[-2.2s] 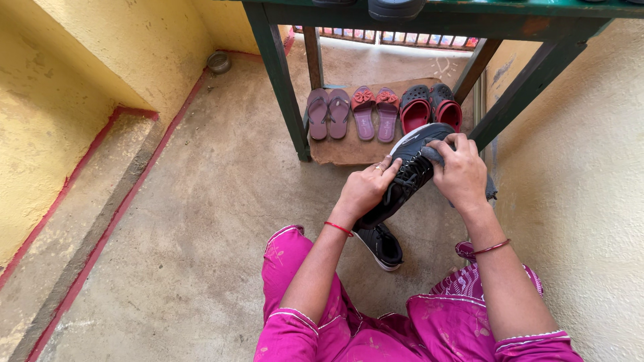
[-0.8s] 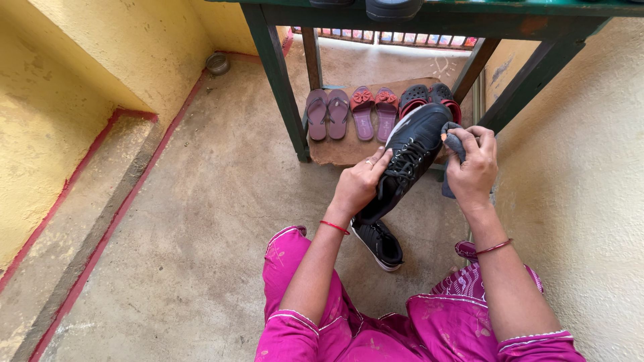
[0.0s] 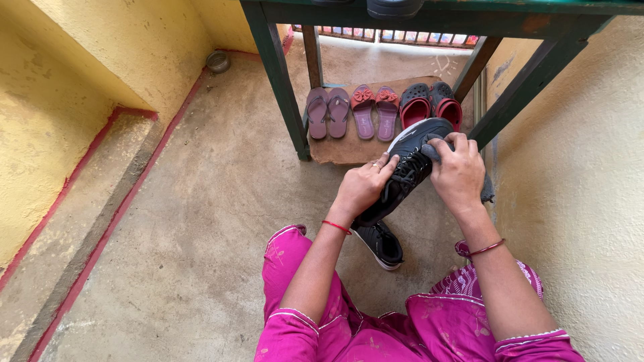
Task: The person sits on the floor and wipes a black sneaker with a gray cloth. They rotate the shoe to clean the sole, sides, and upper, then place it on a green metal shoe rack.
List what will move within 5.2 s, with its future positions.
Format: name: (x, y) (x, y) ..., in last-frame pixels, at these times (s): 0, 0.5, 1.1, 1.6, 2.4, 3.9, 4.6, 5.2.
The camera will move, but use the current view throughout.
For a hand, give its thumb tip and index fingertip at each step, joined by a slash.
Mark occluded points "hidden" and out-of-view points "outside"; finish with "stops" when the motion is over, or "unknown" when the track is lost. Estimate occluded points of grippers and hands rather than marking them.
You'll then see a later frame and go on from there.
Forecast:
black sneaker with white sole: (404, 169) (403, 160) (405, 160) (402, 154) (410, 177) (403, 190) (392, 154) (396, 152)
gray cloth: (453, 164) (454, 161) (452, 165) (445, 166) (466, 171) (467, 173) (431, 181) (442, 169)
left hand: (382, 175)/(395, 155) (373, 169)/(386, 147) (378, 169)/(386, 145) (373, 167)/(377, 141) (386, 182)/(394, 157) (372, 186)/(388, 163) (362, 159)/(362, 138) (366, 159)/(364, 140)
right hand: (436, 160)/(430, 143) (448, 137)/(458, 129) (445, 139)/(455, 132) (435, 144)/(444, 136) (463, 132)/(467, 127) (458, 138)/(458, 134) (422, 151)/(426, 144) (430, 147)/(433, 139)

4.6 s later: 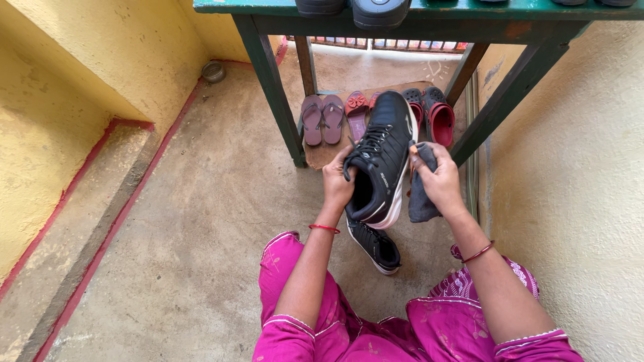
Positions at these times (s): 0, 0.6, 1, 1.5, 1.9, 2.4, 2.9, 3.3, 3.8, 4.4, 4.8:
black sneaker with white sole: (383, 160) (388, 157) (378, 155) (390, 160) (374, 150) (377, 150) (377, 151) (377, 151) (370, 147) stops
gray cloth: (423, 185) (431, 173) (425, 187) (437, 176) (423, 189) (420, 178) (416, 177) (418, 174) (414, 178) (411, 180) (403, 182)
left hand: (354, 165)/(354, 145) (359, 165)/(356, 147) (352, 164)/(349, 145) (360, 166)/(358, 146) (344, 161)/(341, 144) (347, 160)/(344, 144) (347, 160)/(344, 143) (347, 158)/(343, 142) (339, 158)/(336, 141) stops
right hand: (412, 156)/(416, 149) (419, 152)/(422, 144) (409, 167)/(410, 154) (426, 150)/(428, 141) (404, 180)/(401, 165) (406, 176)/(405, 160) (403, 176)/(403, 163) (407, 174)/(406, 159) (400, 178)/(400, 162) (400, 182)/(395, 165) (395, 190)/(390, 175)

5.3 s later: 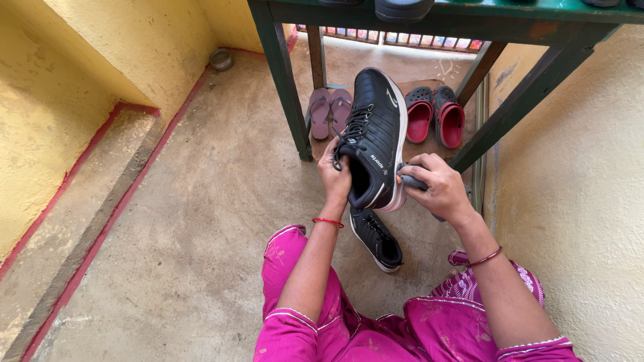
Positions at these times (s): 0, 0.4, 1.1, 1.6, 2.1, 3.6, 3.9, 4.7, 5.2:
black sneaker with white sole: (375, 140) (373, 137) (364, 135) (374, 139) (360, 136) (372, 148) (373, 152) (369, 144) (365, 141)
gray cloth: (415, 181) (415, 177) (411, 186) (417, 177) (408, 183) (409, 171) (409, 164) (413, 188) (424, 162)
left hand: (349, 150)/(344, 134) (349, 150)/(342, 134) (340, 149)/(333, 134) (347, 151)/(342, 134) (337, 151)/(330, 137) (372, 167)/(387, 174) (383, 174)/(393, 177) (355, 163)/(362, 158) (350, 167)/(341, 157)
right hand: (405, 187)/(401, 171) (404, 178)/(403, 165) (403, 197)/(398, 181) (406, 180)/(406, 168) (400, 192)/(395, 176) (401, 173)/(404, 156) (402, 167)/(403, 150) (420, 158)/(422, 152) (416, 163)/(419, 147)

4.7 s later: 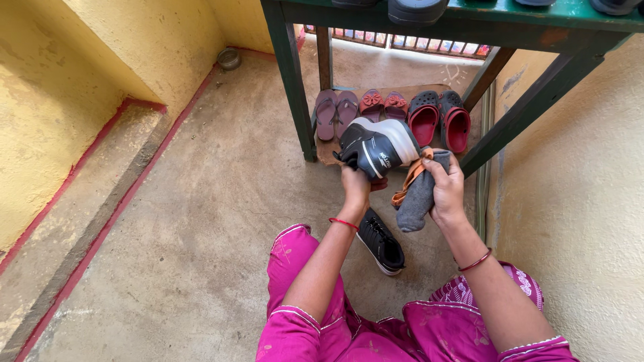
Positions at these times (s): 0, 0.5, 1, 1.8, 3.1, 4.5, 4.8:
black sneaker with white sole: (376, 146) (372, 143) (364, 135) (381, 137) (409, 158) (401, 150) (404, 154)
gray cloth: (420, 191) (433, 165) (417, 179) (417, 183) (442, 177) (416, 187) (422, 188)
left hand: (362, 164)/(369, 159) (356, 168)/(347, 158) (344, 162)/(333, 136) (355, 152)/(349, 134) (375, 167)/(382, 142) (386, 173)/(382, 147) (387, 175)/(390, 148)
right hand: (427, 162)/(430, 155) (424, 166)/(428, 150) (406, 178)/(408, 166) (411, 184)/(412, 172) (437, 159)/(441, 151) (400, 181)/(421, 160) (411, 170)/(425, 158)

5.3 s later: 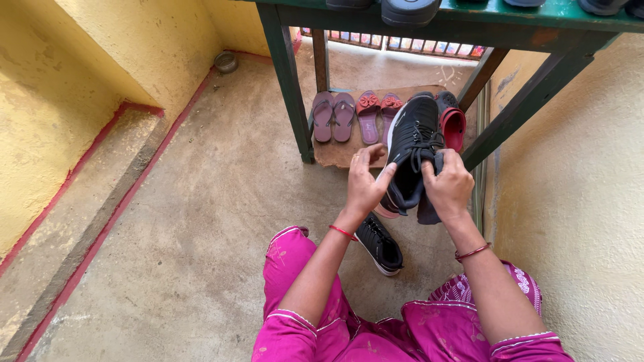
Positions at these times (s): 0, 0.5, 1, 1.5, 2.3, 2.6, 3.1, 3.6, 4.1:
black sneaker with white sole: (411, 152) (409, 146) (397, 142) (394, 143) (400, 150) stops
gray cloth: (430, 191) (421, 179) (411, 180) (424, 175) (416, 183) stops
left hand: (392, 165)/(380, 145) (393, 162)/(413, 166) (383, 162)/(400, 159) (380, 156)/(383, 147) (371, 153)/(386, 154) (373, 153)/(386, 153) (375, 153)/(386, 152) (382, 157)/(385, 157) (375, 155)/(383, 157)
right hand: (426, 159)/(439, 154) (413, 166)/(427, 157) (400, 172)/(416, 162) (423, 160)/(438, 146) (405, 169)/(413, 162) (410, 167)/(417, 156) (412, 166)/(414, 153) (408, 169)/(410, 158) (406, 169)/(410, 161)

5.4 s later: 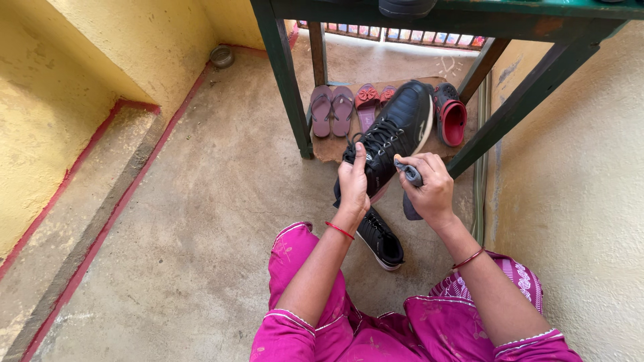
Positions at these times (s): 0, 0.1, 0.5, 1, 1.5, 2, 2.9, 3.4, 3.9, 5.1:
black sneaker with white sole: (388, 142) (392, 142) (401, 144) (397, 145) (394, 151) (400, 153) (393, 145) (406, 141) (401, 145) (403, 147)
gray cloth: (412, 181) (411, 181) (418, 177) (410, 178) (411, 178) (419, 188) (402, 187) (407, 180) (440, 168) (425, 170)
left hand: (357, 144)/(368, 143) (364, 146)/(374, 146) (381, 151)/(382, 158) (376, 149)/(383, 156) (378, 152)/(380, 162) (393, 158)/(381, 171) (356, 149)/(371, 154) (367, 148)/(378, 151) (367, 148)/(378, 150) (378, 151)/(386, 153)
right hand: (401, 171)/(402, 159) (399, 171)/(399, 158) (408, 168)/(407, 155) (403, 173)/(402, 161) (400, 173)/(401, 163) (407, 165)/(413, 158) (394, 176)/(397, 166) (396, 171)/(398, 158) (429, 150)/(436, 144) (418, 163)/(420, 153)

